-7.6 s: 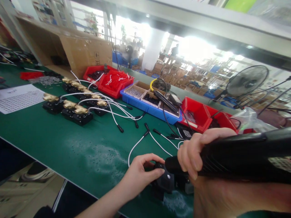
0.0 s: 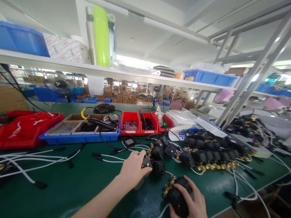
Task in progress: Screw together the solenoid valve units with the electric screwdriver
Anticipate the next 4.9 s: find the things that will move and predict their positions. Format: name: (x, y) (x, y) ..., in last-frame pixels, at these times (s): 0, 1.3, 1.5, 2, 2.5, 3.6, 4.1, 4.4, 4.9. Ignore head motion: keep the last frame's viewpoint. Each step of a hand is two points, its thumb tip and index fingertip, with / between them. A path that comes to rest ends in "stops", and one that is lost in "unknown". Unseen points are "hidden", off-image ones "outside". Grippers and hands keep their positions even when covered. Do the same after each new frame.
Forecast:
black solenoid valve unit: (145, 165) (153, 178) (154, 180) (155, 180) (154, 185) (145, 186) hidden hidden hidden
black solenoid valve unit: (178, 195) (177, 171) stops
black solenoid valve unit: (158, 168) (158, 168) (158, 168) (161, 165) (159, 165) (151, 169) (149, 175) (151, 167) (152, 172)
left hand: (149, 168)/(145, 157) (159, 195)/(162, 191) (158, 191)/(160, 189) (153, 183)/(153, 170) (151, 187)/(153, 176) (139, 190)/(143, 178) unknown
right hand: (177, 197)/(177, 182) (163, 192)/(163, 178) (168, 185)/(167, 177) (162, 171)/(166, 167) (167, 175)/(160, 161) (153, 164)/(156, 162) (153, 185)/(148, 167) (152, 172)/(154, 164) (160, 163)/(161, 166)

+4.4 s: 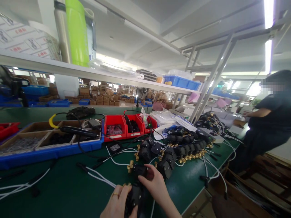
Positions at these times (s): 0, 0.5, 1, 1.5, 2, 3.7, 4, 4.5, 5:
black solenoid valve unit: (140, 171) (143, 176) (141, 180) stops
right hand: (141, 177)/(142, 167) (148, 165)/(150, 168) (151, 146)/(154, 144) (153, 148)/(154, 145) (155, 145)/(156, 142) outside outside unknown

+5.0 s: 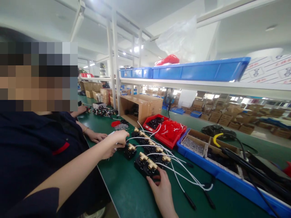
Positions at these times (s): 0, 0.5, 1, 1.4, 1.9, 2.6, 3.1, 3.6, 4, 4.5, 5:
short row of brass and black valves: (146, 167) (143, 162) (141, 161) (146, 174) outside hidden hidden hidden hidden hidden hidden
long row of brass and black valves: (151, 147) (151, 147) (151, 147) (151, 147) (151, 147) (151, 147) (151, 147) (151, 147) (149, 146) (149, 148) (154, 166)
right hand: (150, 175)/(154, 166) (150, 175)/(154, 166) (151, 176)/(154, 166) (160, 194)/(161, 179) outside unknown

